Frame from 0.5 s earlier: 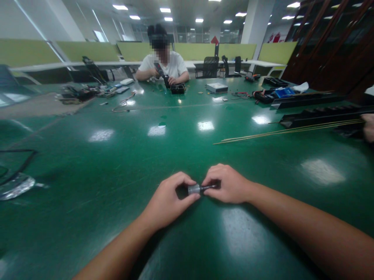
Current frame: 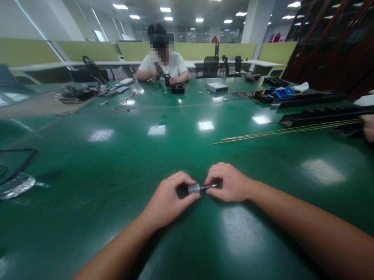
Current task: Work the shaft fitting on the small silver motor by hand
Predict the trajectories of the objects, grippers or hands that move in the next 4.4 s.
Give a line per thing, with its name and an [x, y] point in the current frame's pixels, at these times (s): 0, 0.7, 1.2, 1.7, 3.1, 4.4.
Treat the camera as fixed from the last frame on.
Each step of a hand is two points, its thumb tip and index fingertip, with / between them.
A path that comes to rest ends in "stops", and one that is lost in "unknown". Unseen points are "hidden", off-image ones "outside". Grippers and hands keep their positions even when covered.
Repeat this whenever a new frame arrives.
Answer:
small dark ring fitting: [206, 187] [212, 186] [218, 183] [219, 183] [218, 182] [200, 191]
right hand: [209, 192]/[208, 190] [215, 190]/[215, 189] [221, 185]/[221, 183] [221, 187]/[220, 184] [219, 185]/[217, 184] [200, 196]/[199, 192]

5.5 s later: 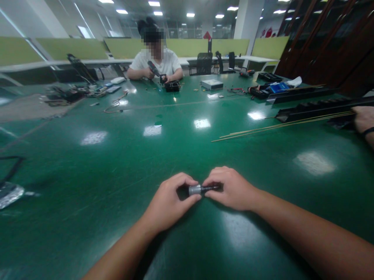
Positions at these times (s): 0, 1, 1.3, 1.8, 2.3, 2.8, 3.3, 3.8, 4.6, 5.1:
small dark ring fitting: [203, 190] [206, 189] [211, 187] [221, 183] [220, 184] [203, 190] [203, 190] [209, 188] [223, 181] [219, 185]
right hand: [207, 195]/[203, 190] [210, 193]/[207, 190] [214, 191]/[211, 189] [224, 184]/[219, 184] [222, 188]/[218, 187] [206, 194]/[204, 192] [207, 194]/[204, 191] [212, 192]/[209, 189] [228, 183]/[224, 182] [220, 189]/[217, 187]

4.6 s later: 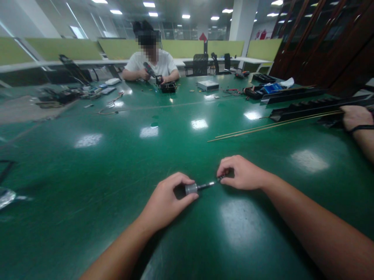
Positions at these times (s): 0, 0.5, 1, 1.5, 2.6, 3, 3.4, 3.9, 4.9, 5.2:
small dark ring fitting: [219, 179] [215, 183] [200, 190] [200, 188] [213, 183] [218, 179] [213, 183] [200, 189] [209, 186] [218, 183]
left hand: [196, 195]/[194, 187] [196, 195]/[195, 187] [198, 189]/[199, 193] [198, 194]/[197, 188] [197, 195]/[195, 188] [196, 196]/[195, 189] [197, 195]/[195, 188] [198, 192]/[198, 191] [199, 194]/[197, 187] [199, 193]/[198, 188]
right hand: [224, 181]/[220, 180] [216, 187]/[213, 185] [203, 194]/[200, 190] [202, 192]/[200, 189] [215, 186]/[212, 184] [220, 182]/[217, 180] [213, 189]/[210, 185] [202, 192]/[200, 189] [211, 191]/[209, 187] [221, 186]/[219, 184]

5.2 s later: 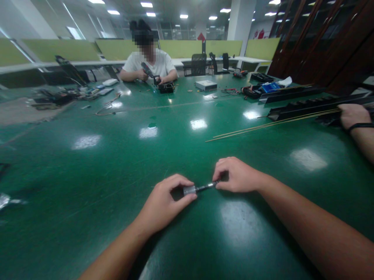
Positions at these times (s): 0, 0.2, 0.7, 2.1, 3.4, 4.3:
small dark ring fitting: [215, 184] [217, 183] [198, 190] [198, 190] [196, 190] [196, 194]
right hand: [217, 186]/[216, 185] [219, 186]/[217, 184] [202, 192]/[200, 191] [200, 194]/[197, 192] [198, 195]/[195, 193] [199, 200]/[195, 196]

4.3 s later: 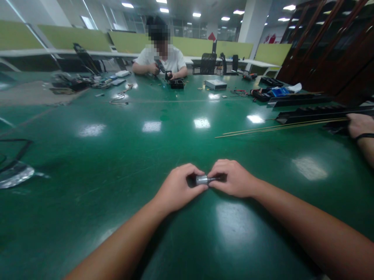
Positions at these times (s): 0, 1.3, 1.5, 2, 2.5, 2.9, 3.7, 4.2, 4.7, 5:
small dark ring fitting: [209, 180] [229, 172] [225, 175] [208, 178] [209, 180] [210, 181] [213, 180] [220, 181] [227, 177] [209, 179]
right hand: [211, 185]/[208, 181] [231, 176]/[231, 174] [227, 179]/[225, 177] [209, 181]/[206, 180] [211, 184]/[208, 182] [210, 185]/[208, 182] [216, 185]/[214, 183] [224, 184]/[223, 182] [229, 182]/[227, 179] [209, 183]/[208, 181]

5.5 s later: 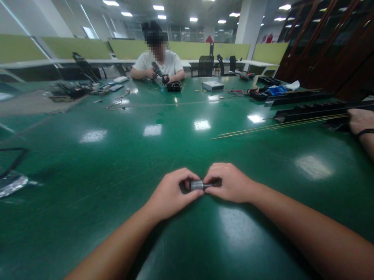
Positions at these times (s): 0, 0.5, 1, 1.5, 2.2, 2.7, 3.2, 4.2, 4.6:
small dark ring fitting: [205, 186] [205, 186] [205, 186] [213, 184] [226, 181] [204, 183] [205, 182] [205, 184] [210, 183]
right hand: [207, 191]/[204, 189] [209, 190]/[204, 188] [209, 191]/[205, 188] [217, 188]/[215, 186] [230, 185]/[228, 183] [206, 187]/[204, 185] [208, 186]/[205, 183] [209, 187]/[204, 185] [213, 186]/[209, 184]

